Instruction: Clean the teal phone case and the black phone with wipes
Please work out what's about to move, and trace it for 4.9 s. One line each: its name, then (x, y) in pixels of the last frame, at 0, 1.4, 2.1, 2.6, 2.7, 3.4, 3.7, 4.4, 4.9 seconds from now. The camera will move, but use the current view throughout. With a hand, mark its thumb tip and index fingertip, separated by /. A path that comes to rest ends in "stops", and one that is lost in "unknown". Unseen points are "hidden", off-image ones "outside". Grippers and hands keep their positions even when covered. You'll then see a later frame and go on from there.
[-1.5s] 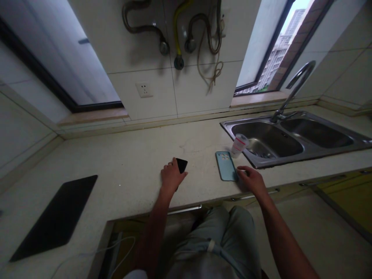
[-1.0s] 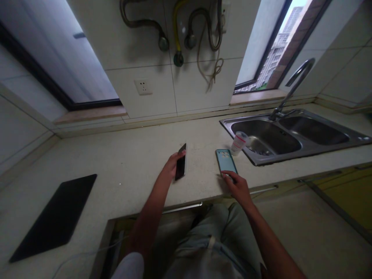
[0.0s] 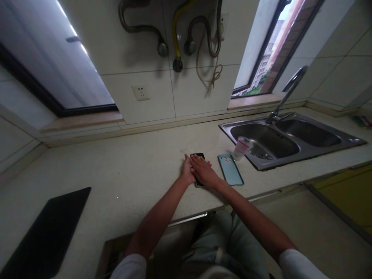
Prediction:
black-screened phone with white back: (198, 169) (201, 173) (203, 173) (203, 176) (203, 176) (202, 170) (201, 169) (197, 169) (198, 167)
small white wipe: hidden hidden (208, 174) (196, 159) (197, 159) (204, 163) (198, 171) (204, 180) (206, 181)
left hand: (187, 154)/(204, 156) (189, 154)/(204, 156) (193, 155)/(210, 159) (192, 154)/(208, 155) (190, 154)/(206, 155) (192, 154)/(207, 157) (191, 154)/(207, 156) (188, 152)/(201, 157) (192, 152)/(192, 155)
right hand: (192, 172)/(187, 162) (191, 172)/(190, 158) (218, 179)/(206, 166) (201, 158)/(193, 156) (198, 162)/(189, 160) (209, 167)/(203, 165) (204, 174)/(198, 172) (209, 181)/(206, 183) (211, 177)/(211, 176)

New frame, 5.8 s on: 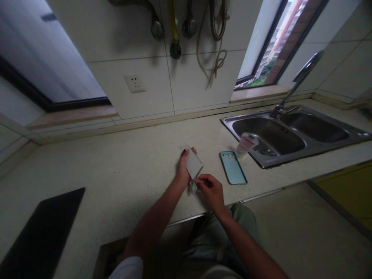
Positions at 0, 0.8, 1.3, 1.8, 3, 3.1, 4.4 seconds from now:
black-screened phone with white back: (194, 163) (200, 170) (201, 174) (196, 164) (201, 170) stops
small white wipe: (194, 184) (204, 149) (200, 165) (194, 184) (200, 168) (205, 158) (196, 158)
left hand: (188, 151)/(191, 149) (197, 152)/(204, 154) (182, 149)/(198, 151) (183, 149)/(193, 149) (189, 149)/(204, 148) (190, 149)/(205, 148) (189, 149)/(202, 147)
right hand: (196, 178)/(199, 178) (203, 149)/(203, 149) (190, 161)/(186, 164) (198, 186)/(193, 189) (204, 175)/(198, 175) (208, 166)/(201, 165) (200, 166)/(193, 165)

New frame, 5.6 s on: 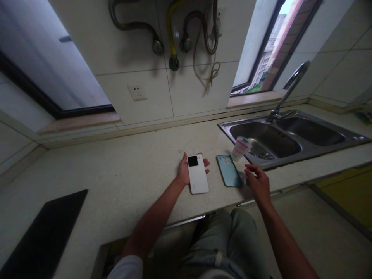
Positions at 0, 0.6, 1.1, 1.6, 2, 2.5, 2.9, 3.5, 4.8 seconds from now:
black-screened phone with white back: (197, 174) (197, 173) (196, 171) (197, 169) (209, 170) (204, 181) (204, 182) (204, 182) (203, 166)
teal phone case: (229, 170) (212, 175) (205, 181) (205, 181) (205, 181) (200, 175) (199, 181) (203, 184) (203, 167)
small white wipe: (242, 176) (232, 171) (225, 167) (229, 168) stops
left hand: (187, 153)/(202, 154) (185, 153)/(201, 153) (182, 152)/(197, 153) (187, 155)/(193, 154) (192, 155)/(192, 149) (193, 161)/(194, 157) (199, 165)/(197, 162) (202, 168)/(199, 167) (194, 155)/(192, 153)
right hand: (245, 170)/(244, 166) (215, 174)/(213, 170) (224, 169)/(222, 160) (199, 185)/(198, 171) (217, 177)/(213, 174) (210, 187)/(209, 177) (206, 200)/(207, 175) (209, 194)/(209, 184) (217, 170)/(214, 166)

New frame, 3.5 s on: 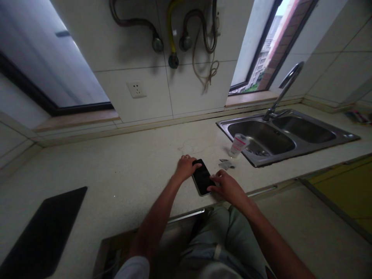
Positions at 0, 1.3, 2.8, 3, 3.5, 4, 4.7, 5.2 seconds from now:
black-screened phone with white back: (203, 177) (202, 162) (205, 156) (204, 163) (195, 170) stops
teal phone case: (202, 178) (202, 162) (206, 157) (204, 163) (195, 170) stops
left hand: (201, 164)/(198, 164) (193, 151)/(191, 149) (194, 151)/(193, 151) (194, 151)/(192, 150) (198, 156)/(190, 150) (199, 164)/(194, 153) (183, 157)/(183, 161) (182, 187)/(179, 197)
right hand: (208, 189)/(208, 180) (215, 166)/(213, 162) (215, 163)/(213, 164) (217, 163)/(213, 162) (199, 176)/(202, 173) (197, 179)/(202, 179) (232, 159)/(232, 165) (235, 160)/(236, 170)

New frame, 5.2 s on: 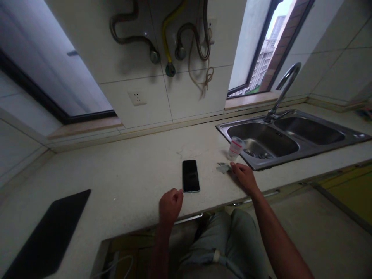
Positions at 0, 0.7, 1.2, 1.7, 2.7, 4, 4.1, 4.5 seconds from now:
black-screened phone with white back: (191, 176) (191, 176) (190, 175) (188, 165) (186, 168) (181, 166) (183, 167) (188, 170)
teal phone case: (191, 177) (191, 177) (190, 176) (188, 166) (187, 168) (182, 167) (183, 168) (188, 171)
left hand: (179, 191)/(176, 201) (182, 181)/(179, 179) (189, 168)/(184, 167) unknown
right hand: (231, 164)/(234, 174) (210, 174)/(210, 173) (195, 173)/(198, 165) (196, 168)/(195, 165) (191, 185)/(190, 175) (198, 179)/(197, 176) stops

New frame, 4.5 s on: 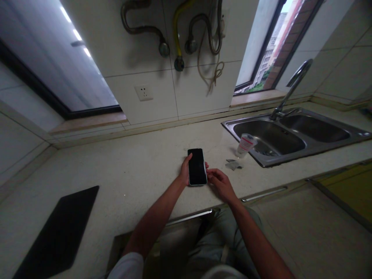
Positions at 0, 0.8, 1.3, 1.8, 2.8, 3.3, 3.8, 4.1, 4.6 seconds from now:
black-screened phone with white back: (197, 167) (197, 168) (197, 167) (197, 167) (195, 166) (194, 167) (198, 159) (198, 160) (193, 163)
teal phone case: (197, 167) (197, 169) (197, 168) (198, 168) (196, 166) (196, 166) (199, 157) (199, 158) (193, 160)
right hand: (208, 176)/(207, 173) (208, 176)/(206, 173) (209, 174)/(206, 173) (205, 183)/(202, 170) (204, 183)/(199, 170) (203, 183)/(199, 173) (207, 173)/(201, 165) (206, 174)/(200, 168) (203, 176)/(198, 165)

